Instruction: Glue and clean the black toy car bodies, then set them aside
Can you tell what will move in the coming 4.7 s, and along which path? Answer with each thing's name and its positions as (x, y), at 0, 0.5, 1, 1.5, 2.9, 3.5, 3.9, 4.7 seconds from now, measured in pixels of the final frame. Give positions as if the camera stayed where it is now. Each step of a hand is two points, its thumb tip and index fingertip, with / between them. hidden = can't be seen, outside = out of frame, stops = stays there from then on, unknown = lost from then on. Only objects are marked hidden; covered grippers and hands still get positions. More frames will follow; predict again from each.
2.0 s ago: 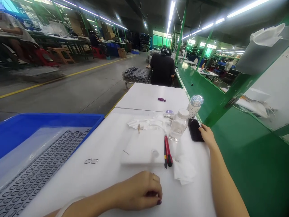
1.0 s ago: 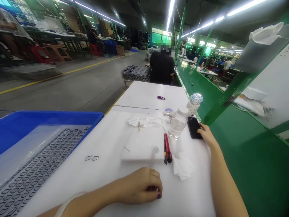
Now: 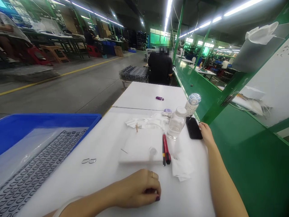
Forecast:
right hand: (199, 124)/(198, 122) (198, 132)/(196, 124) (199, 126)/(197, 124) (197, 124)/(197, 124) (200, 133)/(195, 123) (194, 130)/(195, 123) unknown

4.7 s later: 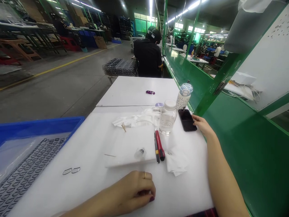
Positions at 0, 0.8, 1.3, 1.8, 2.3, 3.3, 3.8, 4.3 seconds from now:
right hand: (194, 123)/(188, 116) (193, 124)/(189, 115) (190, 122)/(188, 116) (186, 122)/(189, 116) (189, 121)/(187, 116) (192, 122)/(188, 116) (188, 119)/(190, 115) (191, 121)/(189, 116)

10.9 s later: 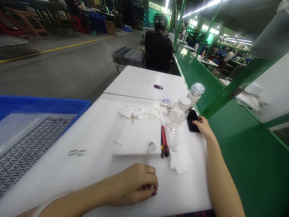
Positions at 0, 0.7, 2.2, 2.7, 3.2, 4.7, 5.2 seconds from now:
right hand: (193, 121)/(196, 116) (191, 121)/(195, 117) (192, 119)/(196, 116) (198, 125)/(198, 115) (190, 119)/(195, 115) (198, 125)/(196, 116) (199, 124)/(195, 116)

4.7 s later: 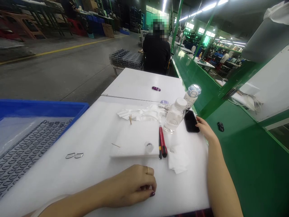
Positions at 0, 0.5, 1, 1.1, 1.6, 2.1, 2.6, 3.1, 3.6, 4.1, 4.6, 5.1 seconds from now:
black toy car body: (220, 127) (220, 127) (220, 127) (220, 127) (220, 127) (220, 127) (235, 144) (147, 207) (147, 203) (151, 205) (153, 202) (153, 200)
clear glue syringe: (149, 147) (149, 147) (149, 147) (149, 147) (149, 147) (149, 147) (149, 147) (149, 147) (156, 147) (171, 173) (195, 216) (191, 205)
left hand: (150, 194)/(152, 198) (150, 193)/(153, 198) (150, 193)/(152, 198) (150, 194)/(152, 198) (151, 194)/(153, 198) (149, 192)/(153, 199) (151, 195)/(153, 200) (160, 209)/(162, 165) (159, 202)/(163, 169) (162, 216)/(161, 183) stops
right hand: (196, 125)/(194, 116) (196, 125)/(193, 117) (195, 124)/(193, 117) (195, 125)/(194, 116) (195, 127)/(195, 117) (200, 122)/(197, 119) (231, 146)/(236, 141) (161, 191)/(164, 173) (145, 150)/(144, 157) unknown

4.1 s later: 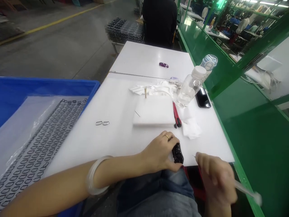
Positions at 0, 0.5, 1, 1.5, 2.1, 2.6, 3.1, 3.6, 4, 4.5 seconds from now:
clear glue syringe: (193, 132) (217, 158) (211, 154) (210, 157) (213, 166) (216, 167) (215, 170) (213, 108) (178, 102) (178, 102)
left hand: (180, 166)/(178, 145) (180, 166)/(179, 145) (180, 166)/(179, 145) (181, 166)/(179, 145) (182, 166)/(179, 145) (185, 166)/(179, 144) (184, 167)/(179, 146) (181, 167)/(177, 147) (177, 167)/(174, 144) (175, 166)/(173, 141)

